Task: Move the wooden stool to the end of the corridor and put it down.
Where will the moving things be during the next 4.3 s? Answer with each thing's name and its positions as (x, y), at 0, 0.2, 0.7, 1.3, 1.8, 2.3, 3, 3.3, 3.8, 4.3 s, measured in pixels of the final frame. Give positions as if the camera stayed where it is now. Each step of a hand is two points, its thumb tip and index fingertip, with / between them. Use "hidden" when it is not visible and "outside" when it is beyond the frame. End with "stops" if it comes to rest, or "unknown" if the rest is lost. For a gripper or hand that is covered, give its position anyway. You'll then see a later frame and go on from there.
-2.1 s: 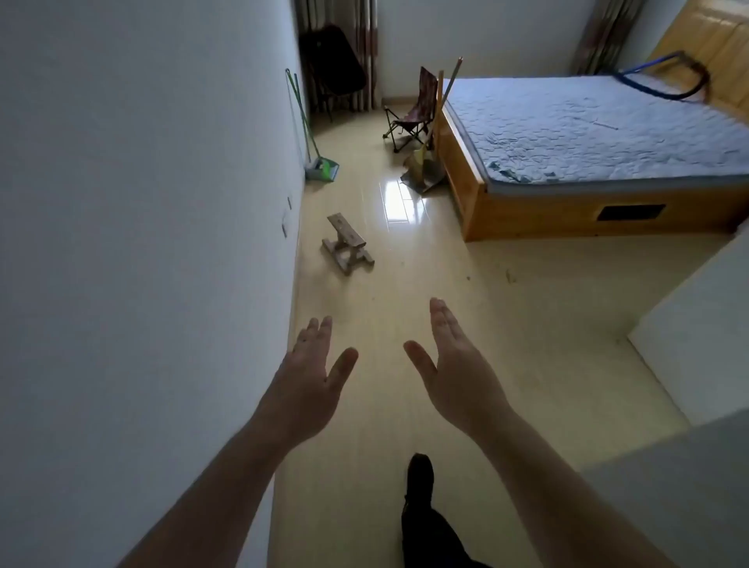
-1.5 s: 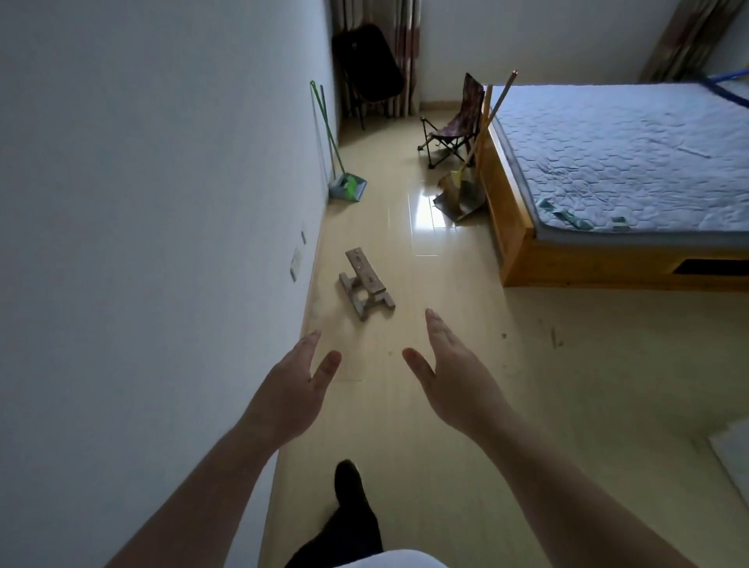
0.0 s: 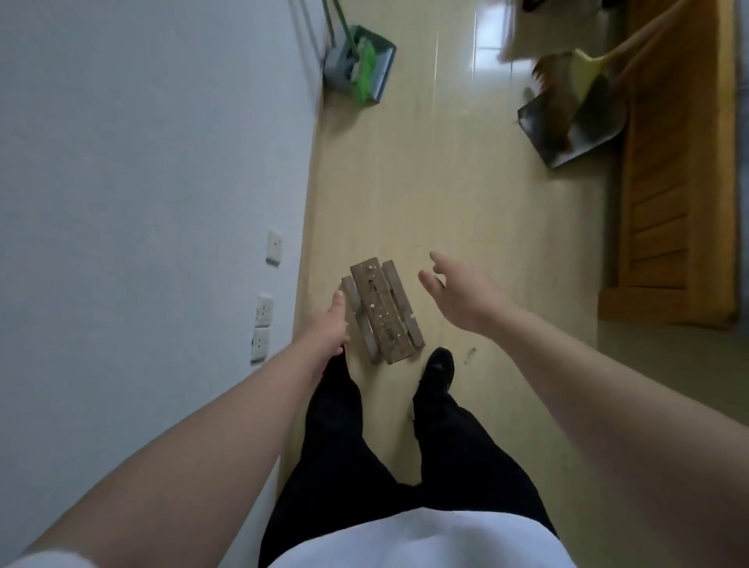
small wooden stool: (382, 310) (382, 310) (380, 309) (376, 308) (382, 280) (406, 183) hidden hidden hidden hidden
left hand: (338, 289)/(342, 314) (351, 290)/(355, 310) (365, 300)/(366, 310) (362, 292)/(371, 299) (363, 251)/(374, 265) (372, 81)/(389, 125) unknown
right hand: (422, 268)/(433, 248) (411, 271)/(420, 265) (389, 299)/(400, 296) (378, 288)/(380, 298) (394, 243)/(389, 265) (451, 82)/(436, 152) unknown

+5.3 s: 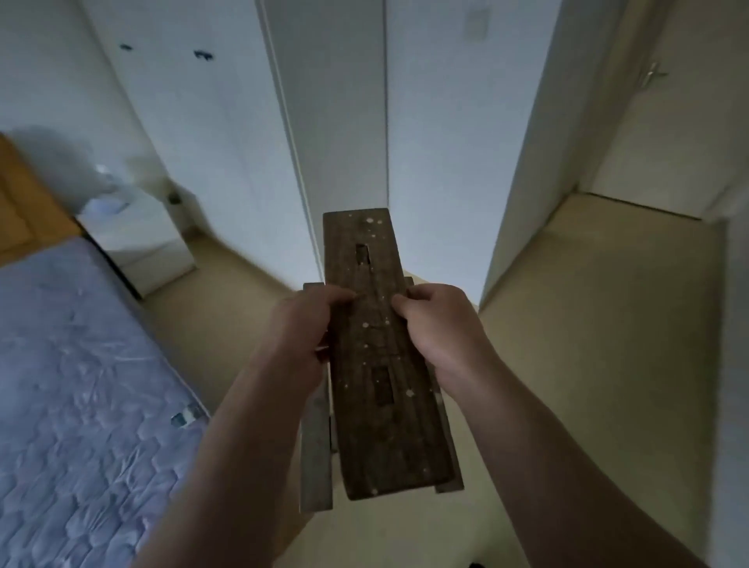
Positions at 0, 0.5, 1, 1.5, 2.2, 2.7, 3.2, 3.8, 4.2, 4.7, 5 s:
small wooden stool: (376, 345) (557, 294) (703, 194) (712, 130) outside outside outside outside outside outside outside
left hand: (355, 295)/(355, 297) (538, 267)/(531, 268) (659, 189)/(656, 190) (686, 140)/(681, 144) outside outside outside outside outside outside (745, 90)/(743, 93)
right hand: (394, 294)/(381, 307) (572, 279)/(552, 286) (697, 195)/(674, 203) (718, 149)/(701, 153) outside outside outside outside outside outside (747, 97)/(745, 98)

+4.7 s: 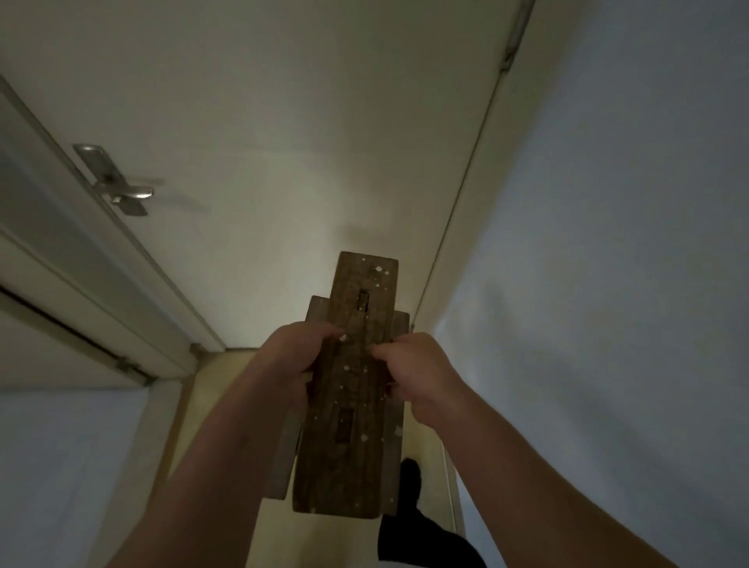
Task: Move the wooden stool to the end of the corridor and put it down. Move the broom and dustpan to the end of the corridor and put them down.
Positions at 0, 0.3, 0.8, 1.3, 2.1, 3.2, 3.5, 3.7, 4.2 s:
small wooden stool: (352, 377) (361, 308) (377, 332) (392, 370) (392, 379) (392, 362) (391, 358) (386, 348) (386, 348)
left hand: (346, 332)/(343, 339) (347, 313)/(347, 317) (368, 351)/(366, 350) (386, 382)/(384, 382) (382, 393)/(377, 392) (386, 367)/(381, 369) (387, 365)/(381, 376) (380, 362)/(382, 373) (348, 303)/(352, 305)
right hand: (365, 348)/(365, 353) (361, 325)/(358, 328) (376, 353)/(374, 357) (395, 385)/(394, 389) (398, 396)/(396, 401) (399, 368)/(399, 373) (404, 367)/(405, 377) (407, 357)/(411, 363) (375, 289)/(374, 299)

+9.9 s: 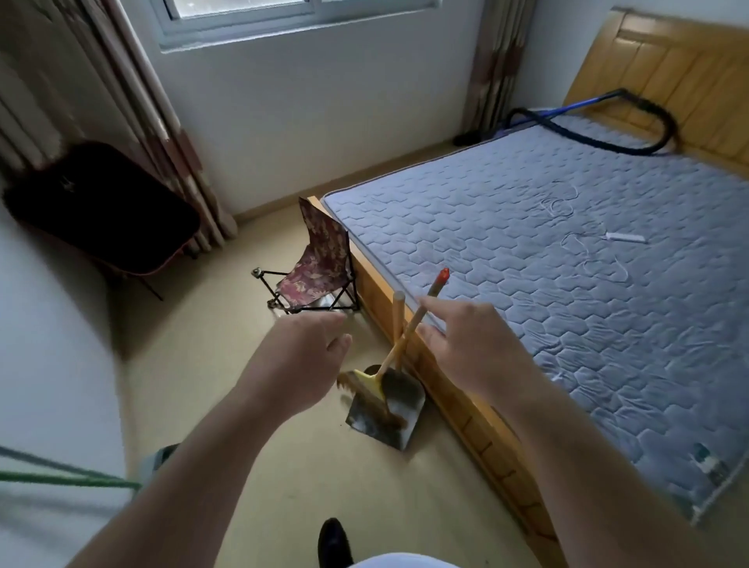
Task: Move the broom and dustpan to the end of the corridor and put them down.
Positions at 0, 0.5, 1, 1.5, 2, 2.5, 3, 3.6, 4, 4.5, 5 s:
yellow broom with red-tipped wooden handle: (401, 342) (401, 342) (401, 342) (413, 351) (412, 339) (416, 356) (417, 447) outside outside outside hidden
metal dustpan with wooden handle: (387, 412) (387, 412) (387, 412) (401, 314) (401, 310) (361, 304) (316, 369) outside outside hidden hidden
left hand: (346, 333)/(348, 322) (396, 254)/(400, 262) (409, 287)/(413, 280) (399, 304)/(399, 302) (402, 291)/(410, 287) (398, 293)/(400, 286) (392, 386)/(417, 380) outside unknown
right hand: (417, 322)/(418, 300) (445, 249)/(448, 241) (427, 271)/(458, 271) (428, 280)/(433, 288) (440, 257)/(442, 267) (438, 257)/(441, 266) (454, 386)/(449, 406) outside unknown

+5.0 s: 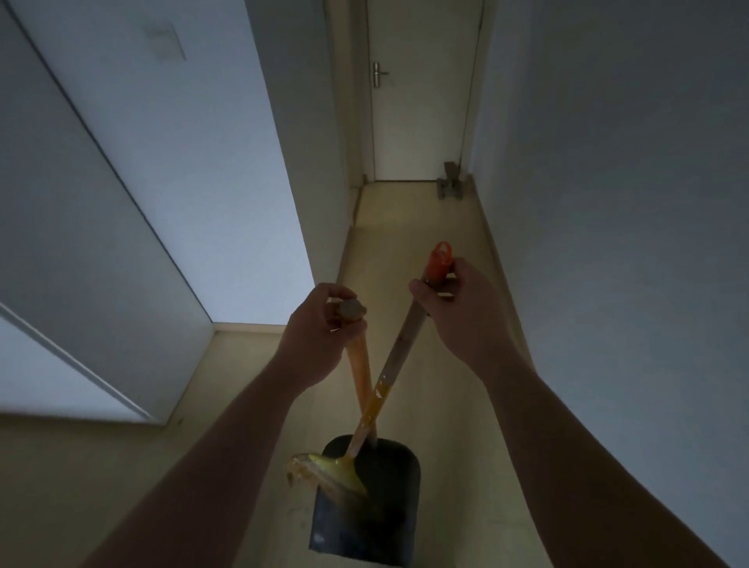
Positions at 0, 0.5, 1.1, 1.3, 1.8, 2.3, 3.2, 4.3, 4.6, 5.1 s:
yellow broom with red-tipped wooden handle: (380, 392) (387, 244) (410, 169) (420, 145) (420, 121) (409, 105) (419, 83) (464, 87) (470, 81) (476, 70)
metal dustpan with wooden handle: (366, 500) (390, 306) (402, 215) (415, 186) (422, 158) (397, 132) (412, 101) (451, 98) (458, 95) (460, 94)
left hand: (362, 326)/(353, 302) (377, 209)/(370, 193) (407, 150)/(405, 137) (413, 128)/(411, 117) (410, 108)/(407, 99) (410, 91)/(411, 80) (417, 72)/(419, 66) (467, 81)/(470, 78) (476, 83)/(479, 80) (484, 83)/(487, 80)
right hand: (411, 281)/(423, 276) (397, 171)/(405, 168) (426, 122)/(433, 123) (431, 101)/(438, 100) (424, 80)/(430, 79) (426, 73)/(432, 72) (431, 55)/(436, 56) (482, 70)/(484, 73) (486, 67)/(487, 69) (492, 57)/(492, 57)

